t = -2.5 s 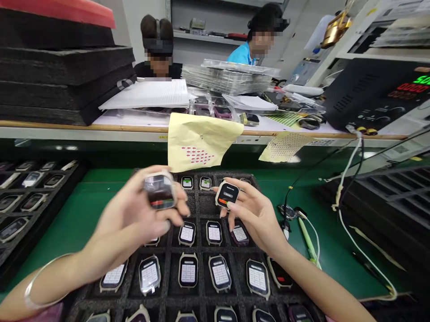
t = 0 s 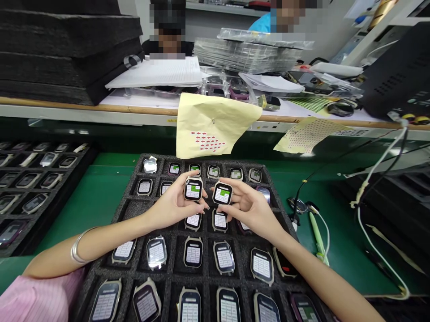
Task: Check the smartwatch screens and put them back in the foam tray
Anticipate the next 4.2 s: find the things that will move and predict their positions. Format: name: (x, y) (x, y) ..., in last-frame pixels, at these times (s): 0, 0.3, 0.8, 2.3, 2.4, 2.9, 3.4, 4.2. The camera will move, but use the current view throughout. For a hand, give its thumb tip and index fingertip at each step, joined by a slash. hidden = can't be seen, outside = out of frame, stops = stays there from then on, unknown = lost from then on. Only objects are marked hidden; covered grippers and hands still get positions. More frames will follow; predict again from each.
silver smartwatch: (145, 187) (145, 187) (145, 187) (140, 185) (140, 185) (139, 180) (173, 188) (173, 185)
silver smartwatch: (166, 187) (166, 187) (166, 187) (160, 186) (160, 185) (179, 187) (197, 189) (203, 191)
left hand: (206, 206)/(201, 172) (203, 189)/(204, 180) (205, 197)/(203, 175) (143, 189)/(149, 180) (144, 191)/(151, 183) (146, 190)/(150, 173) (178, 188)/(183, 179) (177, 200)/(184, 173)
right hand: (220, 206)/(218, 179) (220, 210)/(217, 186) (223, 208)/(219, 185) (166, 194)/(167, 181) (168, 192)/(168, 179) (186, 202)/(188, 178) (205, 189)/(200, 175) (208, 185)/(204, 181)

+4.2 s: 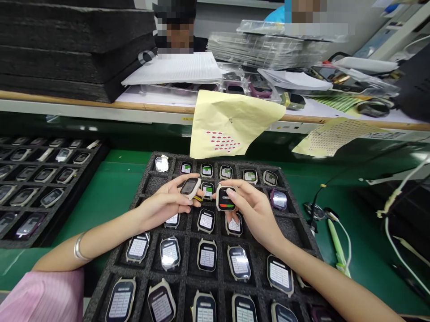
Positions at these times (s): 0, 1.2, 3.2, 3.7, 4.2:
silver smartwatch: (226, 198) (219, 197) hidden hidden (250, 186)
left hand: (193, 203)/(199, 175) (193, 190)/(197, 179) unknown

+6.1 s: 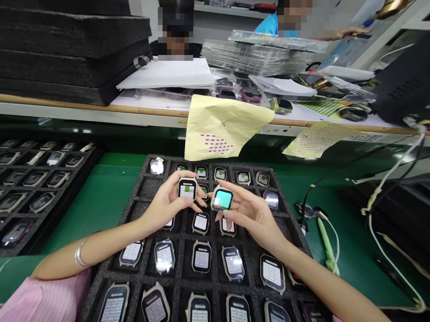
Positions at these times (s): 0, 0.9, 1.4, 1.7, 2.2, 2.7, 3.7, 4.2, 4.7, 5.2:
silver smartwatch: (187, 190) (150, 179) (146, 177) (147, 178) (155, 184) stops
silver smartwatch: (222, 199) (182, 183) (177, 185) (178, 188) (176, 188) (176, 188) hidden hidden hidden hidden
silver smartwatch: (167, 224) (167, 224) (167, 224) (167, 224) (167, 224) (165, 215) (191, 193) (188, 192) (190, 197) (192, 198)
silver smartwatch: (200, 223) (200, 223) (200, 223) (200, 223) (200, 223) (197, 220) (215, 205) (216, 206) (221, 208) (222, 208)
left hand: (198, 195)/(197, 177) (164, 180)/(166, 166) (163, 183)/(163, 159) (165, 190)/(163, 158) (162, 192)/(163, 174) (157, 211)/(159, 202) (193, 202)/(197, 185) (185, 208)/(197, 185) (188, 195)/(199, 187) (188, 197)/(197, 183)
right hand: (223, 210)/(219, 180) (181, 193)/(175, 171) (176, 194)/(171, 177) (175, 195)/(171, 177) (218, 214)/(210, 204) (197, 231)/(201, 218) (214, 217)/(209, 194) (217, 208)/(210, 191) (223, 201)/(214, 193) (221, 203)/(216, 192)

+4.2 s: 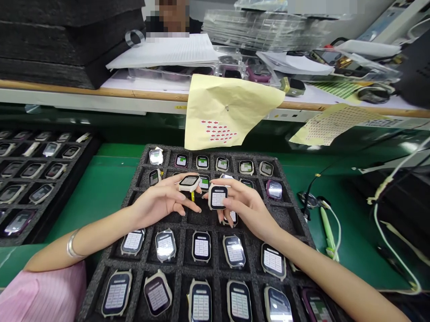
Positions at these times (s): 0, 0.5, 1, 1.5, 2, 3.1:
left hand: (186, 199)/(199, 176) (189, 186)/(201, 178) stops
right hand: (220, 199)/(213, 181) (226, 191)/(217, 183) (224, 193)/(219, 183) (223, 194)/(217, 184) (223, 194)/(217, 182) (227, 192)/(217, 183)

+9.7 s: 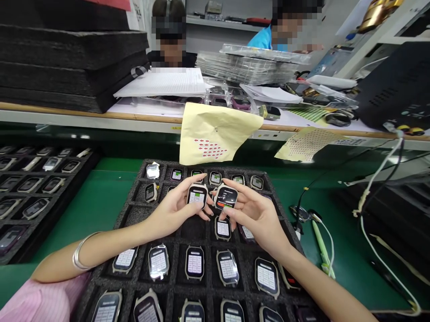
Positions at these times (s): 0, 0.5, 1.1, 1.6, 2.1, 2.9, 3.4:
silver smartwatch: (197, 197) (196, 198) (195, 197) (174, 210) (170, 220) stops
silver smartwatch: (226, 198) (229, 202) (223, 203) (191, 216) (190, 224) stops
silver smartwatch: (223, 227) (223, 227) (223, 227) (223, 227) (223, 227) (227, 231) (208, 207)
purple smartwatch: (247, 233) (247, 233) (247, 233) (247, 233) (245, 231) (269, 230) (243, 209)
left hand: (208, 201)/(209, 174) (210, 207)/(208, 179) (207, 210)/(205, 176) (182, 223)/(183, 182) (163, 227)/(176, 207) (228, 243)/(229, 225) (212, 223)/(217, 198)
right hand: (224, 207)/(223, 178) (231, 197)/(224, 183) (222, 211)/(218, 183) (193, 227)/(186, 203) (249, 230)/(240, 219) (266, 243)/(257, 214) (234, 220)/(234, 190)

